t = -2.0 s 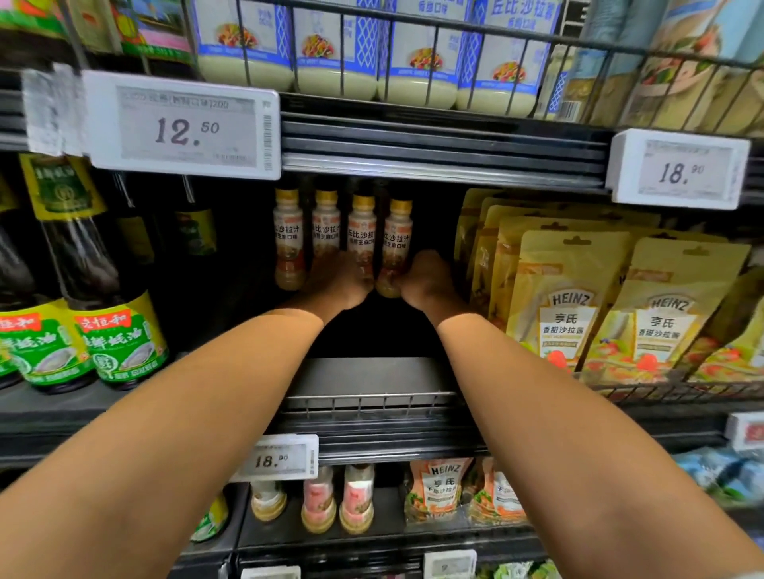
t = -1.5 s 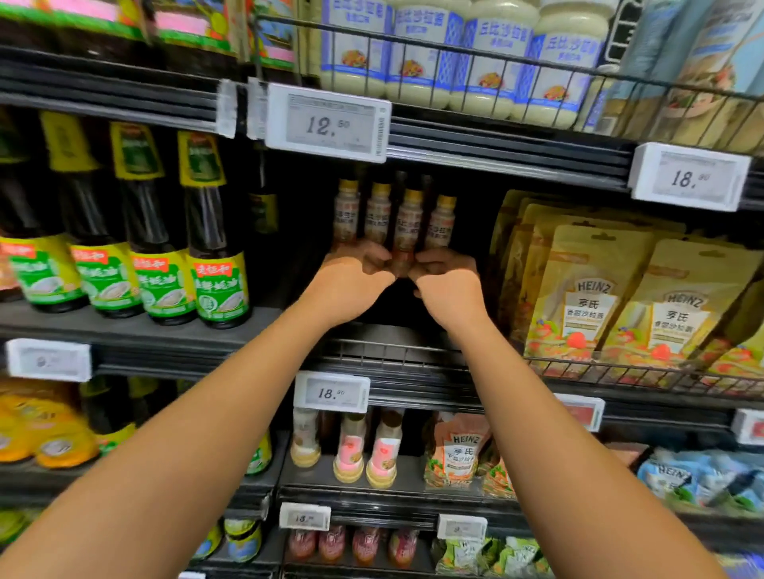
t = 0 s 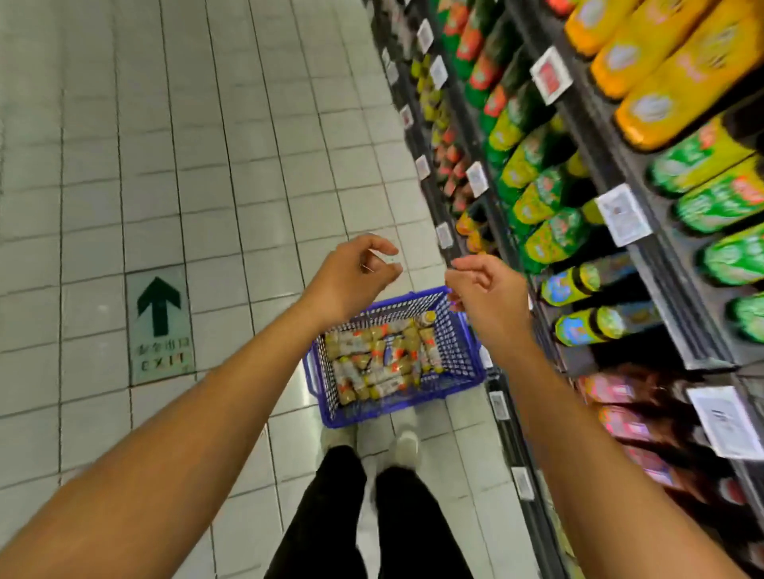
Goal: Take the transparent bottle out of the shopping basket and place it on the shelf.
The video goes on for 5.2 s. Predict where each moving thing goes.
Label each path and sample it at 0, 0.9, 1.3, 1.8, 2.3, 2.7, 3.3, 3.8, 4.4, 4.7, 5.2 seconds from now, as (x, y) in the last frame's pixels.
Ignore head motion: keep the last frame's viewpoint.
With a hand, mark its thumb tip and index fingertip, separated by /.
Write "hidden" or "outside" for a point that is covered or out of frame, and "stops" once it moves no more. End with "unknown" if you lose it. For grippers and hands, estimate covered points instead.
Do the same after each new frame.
yellow-capped sesame dressing bottle: (355, 377) (355, 377) (349, 369) (349, 369) (353, 362) (377, 325) (439, 304) (636, 390) hidden hidden hidden
yellow-capped sesame dressing bottle: (388, 372) (388, 372) (379, 373) (381, 375) (392, 362) (410, 331) (477, 320) (714, 450) hidden hidden hidden
left hand: (399, 265)/(398, 255) (355, 381)/(356, 378) (355, 369)/(344, 373) (356, 366)/(341, 363) (357, 357)/(349, 350) (379, 315)/(374, 313) (448, 276)/(466, 298) (673, 390)/(687, 382) unknown
right hand: (449, 275)/(453, 269) (400, 373)/(402, 371) (394, 373)/(390, 359) (394, 376)/(390, 363) (395, 376)/(400, 368) (401, 343)/(411, 334) (462, 333)/(474, 321) (675, 450)/(685, 428) unknown

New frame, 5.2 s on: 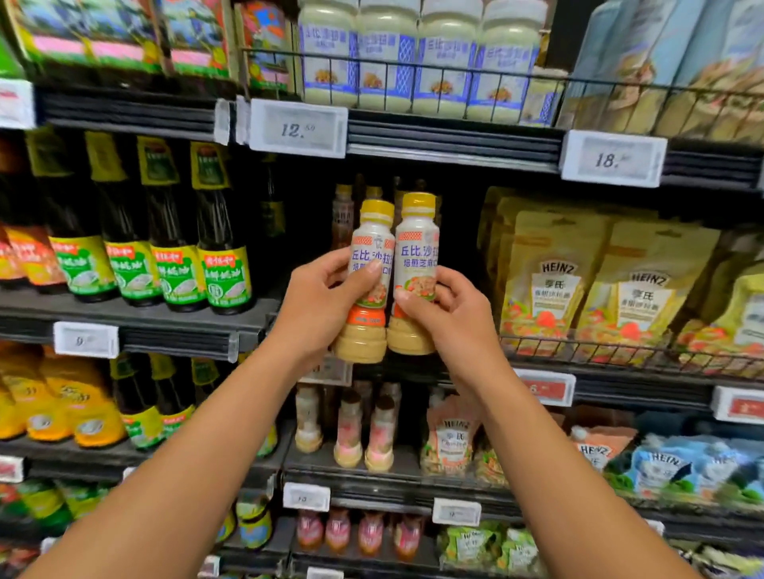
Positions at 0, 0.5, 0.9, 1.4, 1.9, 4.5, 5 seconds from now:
yellow-capped sesame dressing bottle: (368, 282) (332, 259) (332, 263) (333, 260) (338, 240) (337, 226) (337, 226)
yellow-capped sesame dressing bottle: (414, 275) (368, 256) (366, 262) (369, 260) (367, 241) (368, 225) (368, 225)
left hand: (377, 264)/(379, 249) (345, 262)/(345, 241) (340, 273)/(340, 245) (339, 304)/(328, 281) (343, 273)/(335, 257) unknown
right hand: (397, 292)/(414, 268) (349, 280)/(366, 276) (350, 293)/(373, 286) (358, 307)/(385, 286) (364, 283)/(372, 264) unknown

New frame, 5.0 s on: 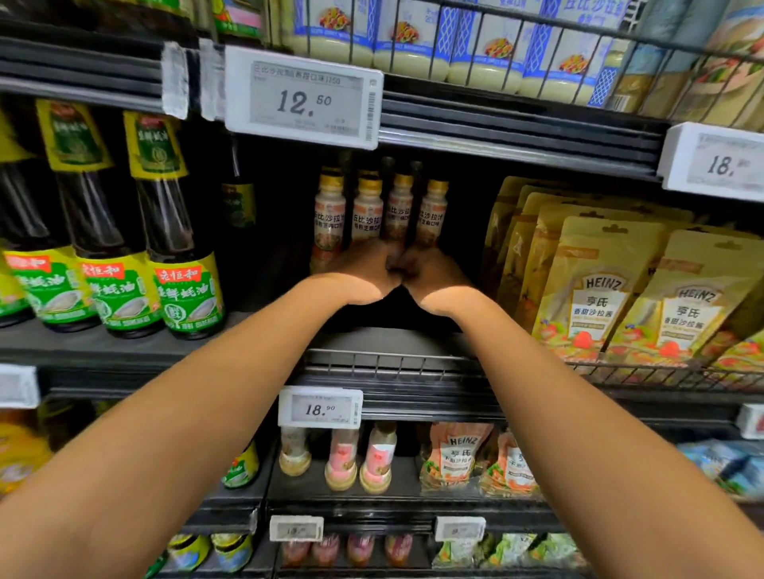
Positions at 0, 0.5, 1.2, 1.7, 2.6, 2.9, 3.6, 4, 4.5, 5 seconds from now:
left hand: (400, 273)/(399, 260) (320, 309)/(316, 287) outside outside outside outside outside outside outside outside
right hand: (401, 271)/(391, 265) (305, 309)/(299, 301) outside outside outside outside outside outside outside outside

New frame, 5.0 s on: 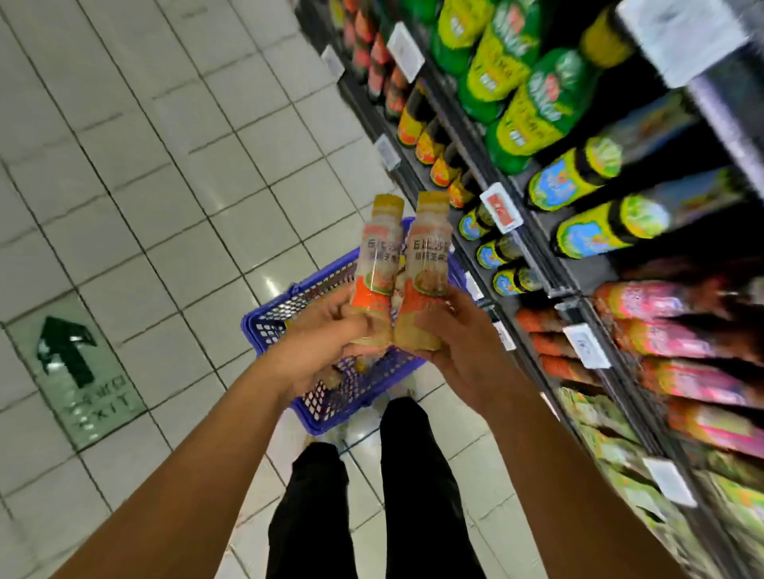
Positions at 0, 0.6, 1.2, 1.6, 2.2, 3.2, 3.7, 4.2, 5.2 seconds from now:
yellow-capped sesame dressing bottle: (424, 272) outside hidden hidden hidden hidden hidden hidden hidden
right hand: (408, 320)/(409, 286) outside unknown

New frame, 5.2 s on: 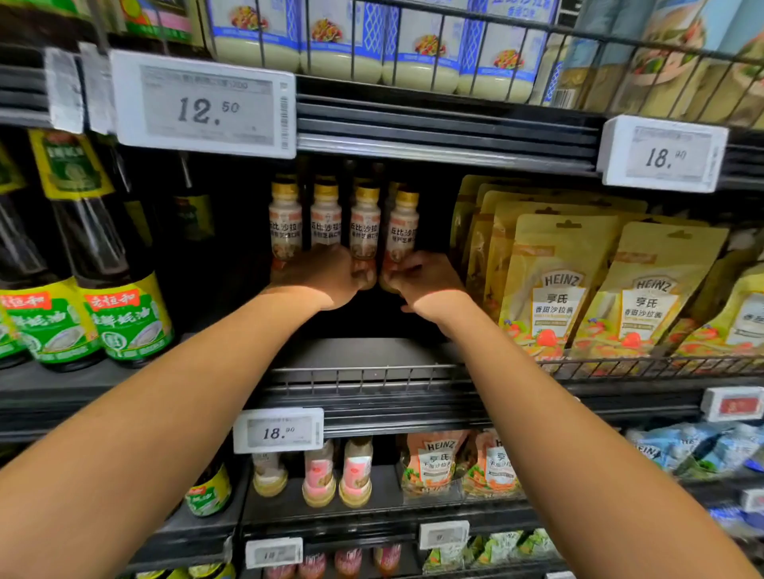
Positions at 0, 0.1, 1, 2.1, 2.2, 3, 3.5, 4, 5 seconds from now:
left hand: (377, 272)/(352, 282) (373, 274)/(350, 288) (146, 537)/(142, 514) outside outside outside outside outside outside
right hand: (383, 273)/(387, 275) (375, 281)/(381, 281) (161, 500)/(157, 492) outside outside outside outside outside outside

